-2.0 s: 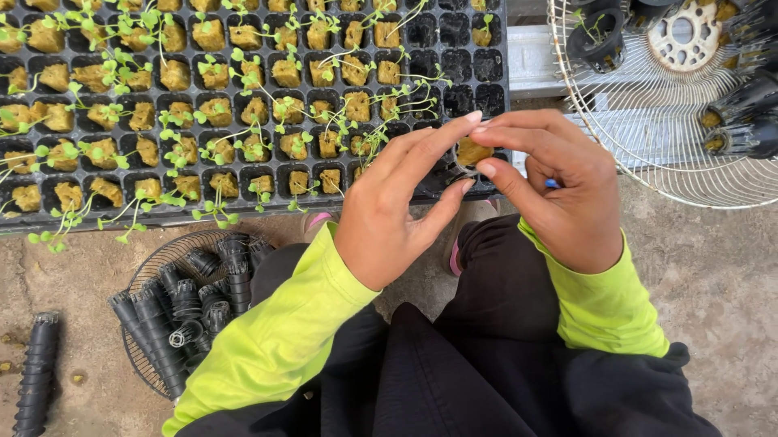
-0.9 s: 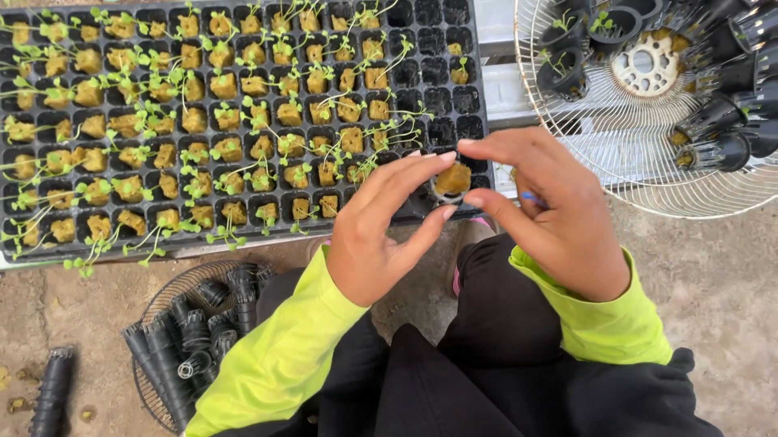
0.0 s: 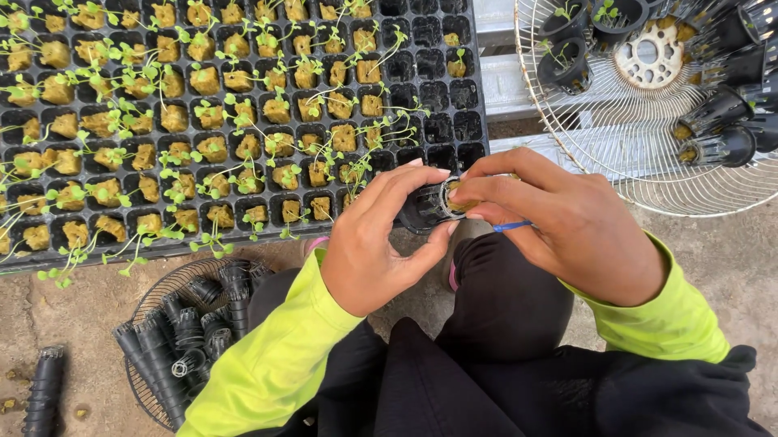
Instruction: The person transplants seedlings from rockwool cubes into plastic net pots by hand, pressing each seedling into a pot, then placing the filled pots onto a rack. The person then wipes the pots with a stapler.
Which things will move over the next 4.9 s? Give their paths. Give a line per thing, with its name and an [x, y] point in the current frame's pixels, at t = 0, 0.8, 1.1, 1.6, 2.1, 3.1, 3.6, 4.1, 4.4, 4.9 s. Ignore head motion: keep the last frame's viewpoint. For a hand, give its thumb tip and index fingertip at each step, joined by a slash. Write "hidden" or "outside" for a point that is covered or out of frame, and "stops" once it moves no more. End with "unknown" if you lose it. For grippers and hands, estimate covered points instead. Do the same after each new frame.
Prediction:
blue tweezers: [511, 226] [501, 234] [505, 232] [504, 240] [495, 226] [496, 220] [494, 221] [494, 222] [488, 224] [489, 215]
right hand: [482, 220]/[461, 200] [474, 222]/[458, 195] [474, 217]/[467, 195] [481, 226]/[459, 201] [491, 219]/[462, 191] [508, 221]/[452, 202] [482, 222]/[467, 195] [483, 226]/[467, 201] [484, 224]/[463, 195] [477, 227]/[473, 196]

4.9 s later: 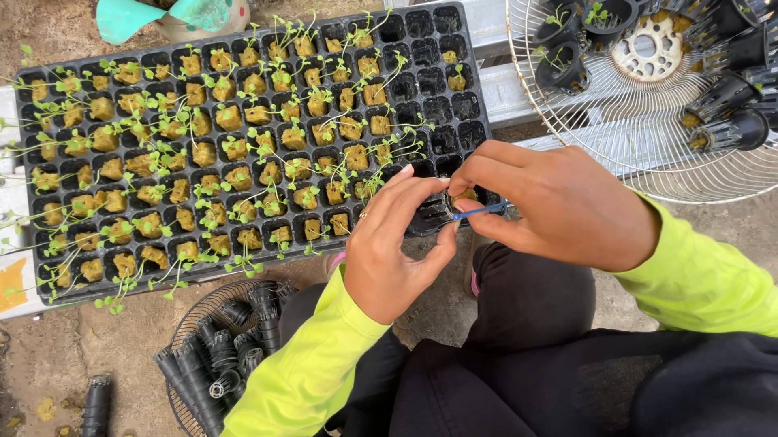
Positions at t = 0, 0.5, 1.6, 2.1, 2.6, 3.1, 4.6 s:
black plastic net pot: [435, 211] [428, 210] [429, 208] [414, 196] [422, 200] stops
yellow rockwool seedling cube: [464, 194] hidden [450, 197] [437, 188] [423, 195] stops
blue tweezers: [481, 211] [469, 204] [484, 211] [468, 210] [527, 156] [509, 182] [498, 192]
left hand: [448, 229]/[437, 181] [443, 223]/[431, 178] [444, 226]/[430, 180] [432, 211]/[413, 169] [435, 218]/[406, 168] [432, 218]/[410, 178] [435, 220]/[411, 180]
right hand: [471, 224]/[465, 195] [457, 216]/[459, 192] [469, 211]/[451, 192] [438, 210]/[434, 171] [501, 168]/[481, 159] [502, 179]/[474, 184] [488, 186]/[470, 198]

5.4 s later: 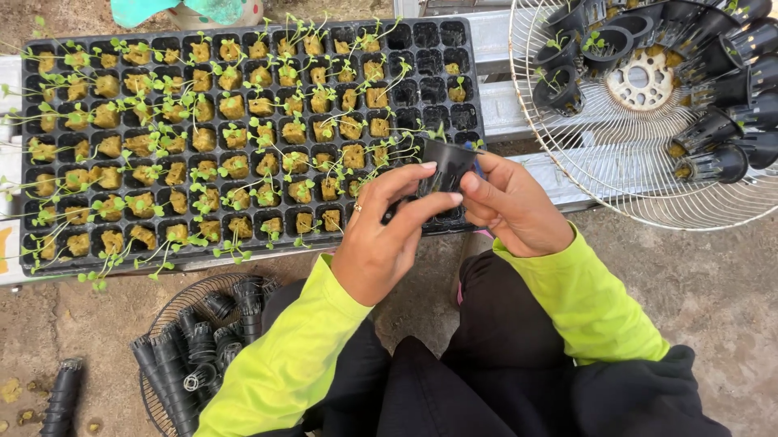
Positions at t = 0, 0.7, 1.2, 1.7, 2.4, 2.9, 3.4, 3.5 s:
black plastic net pot: [445, 170] [440, 192] [447, 187] [456, 173] [655, 122] [752, 169] [726, 164] [711, 166]
blue tweezers: [477, 164] [522, 148] [498, 196] [505, 195] [701, 156] [773, 221] outside outside
left hand: [415, 220]/[444, 194] [434, 219]/[397, 149] [442, 219]/[408, 153] [458, 222]/[409, 132] [538, 247]/[554, 188] [732, 202]/[736, 143] [723, 187]/[734, 145] [704, 189]/[723, 152]
right hand: [469, 178]/[450, 170] [525, 160]/[506, 172] [448, 221]/[450, 158] [456, 215]/[453, 163] [648, 152]/[664, 112] [720, 196]/outside [732, 208]/outside [753, 224]/outside

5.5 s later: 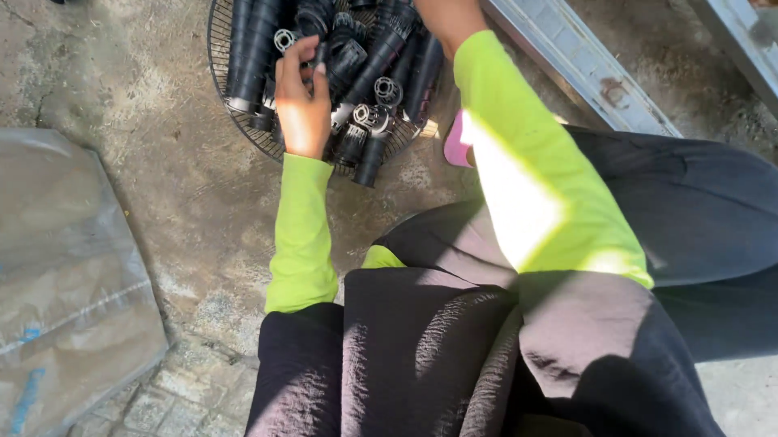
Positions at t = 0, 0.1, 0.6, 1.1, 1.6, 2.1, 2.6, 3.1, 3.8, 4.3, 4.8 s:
blue tweezers: hidden [433, 12] [392, 64] [424, 32] [430, 65] [457, 19] [433, 32] [407, 47] [403, 53] [466, 18] [471, 22]
black plastic net pot: hidden hidden [378, 53] [387, 33] [395, 51] [412, 16] [398, 6] [398, 33] [397, 40] [442, 12] [446, 21]
short stack of black net pots: [343, 63] [343, 63] [353, 72] [352, 69] [355, 71] [382, 59] [362, 61] [369, 69] [371, 74] [338, 57] [348, 46]
left hand: [325, 67]/[316, 40] [329, 86]/[316, 58] [364, 92]/[333, 59] [364, 91]/[335, 59] [381, 77]/[342, 41] [368, 69]/[358, 50] [350, 67]/[342, 51] [358, 75]/[351, 58] [374, 81]/[361, 58] [352, 72]/[333, 50] [344, 68]/[338, 41]

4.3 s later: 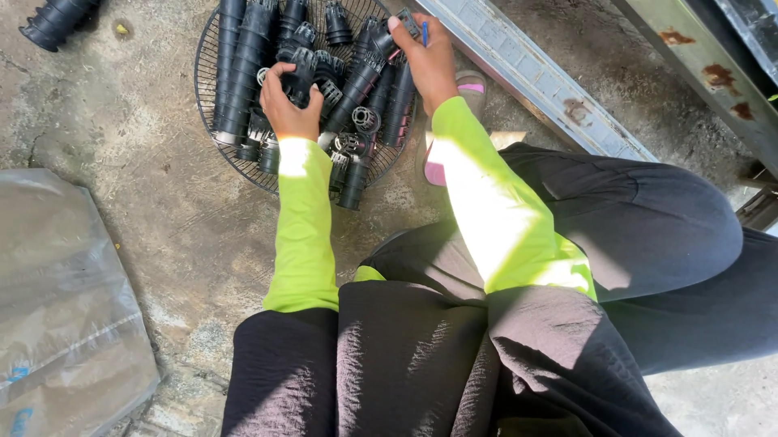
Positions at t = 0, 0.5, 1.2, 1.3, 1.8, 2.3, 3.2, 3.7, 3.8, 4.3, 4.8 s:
blue tweezers: [424, 34] [430, 38] [448, 68] [447, 67] [451, 47] [445, 50] [420, 63] outside outside outside outside
black plastic net pot: [400, 29] [405, 37] [432, 36] [432, 35] [395, 42] [364, 50] [451, 55] [547, 60] [605, 85] outside outside
left hand: [315, 90]/[293, 70] [306, 87]/[299, 59] [393, 116]/[388, 91] [395, 106]/[389, 82] [386, 51]/[380, 30] [359, 63]/[360, 48] [358, 36]/[366, 9] [553, 91]/[566, 9] [610, 120]/[640, 32] outside outside
right hand: [395, 23]/[408, 15] [404, 25]/[416, 25] [457, 15]/[438, 34] [457, 15]/[438, 40] [433, 26]/[424, 28] [425, 66]/[413, 1] [387, 26]/outside outside outside outside outside

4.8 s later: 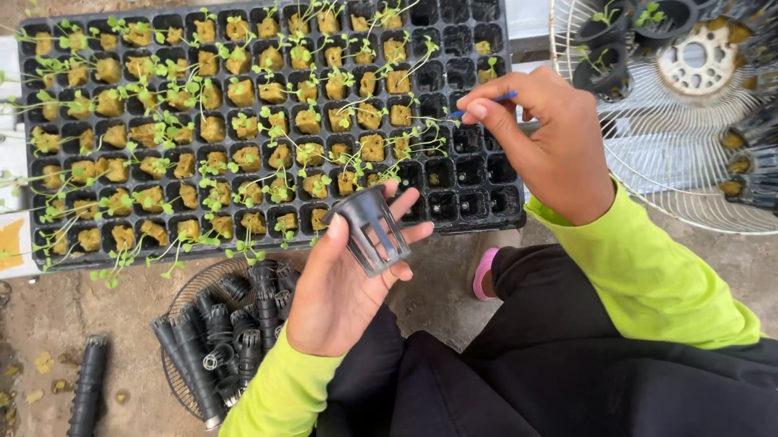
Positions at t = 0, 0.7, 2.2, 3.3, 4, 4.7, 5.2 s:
blue tweezers: [486, 104] [446, 126] [415, 152] [451, 146] [460, 164] [446, 171] [426, 176]
black plastic net pot: [370, 231] [381, 205] [335, 204] [439, 316] [482, 325] [457, 328] [417, 332]
left hand: [338, 218]/[392, 185] [349, 194]/[390, 164] [294, 198]/[345, 164] [428, 324]/[447, 261] [493, 352]/[485, 287] [466, 350]/[452, 288] [433, 353]/[409, 295]
right hand: [474, 102]/[471, 103] [443, 118]/[444, 123] [411, 152]/[412, 148] [450, 134]/[453, 149] [463, 151]/[465, 167] [448, 159]/[447, 172] [432, 165]/[431, 173]

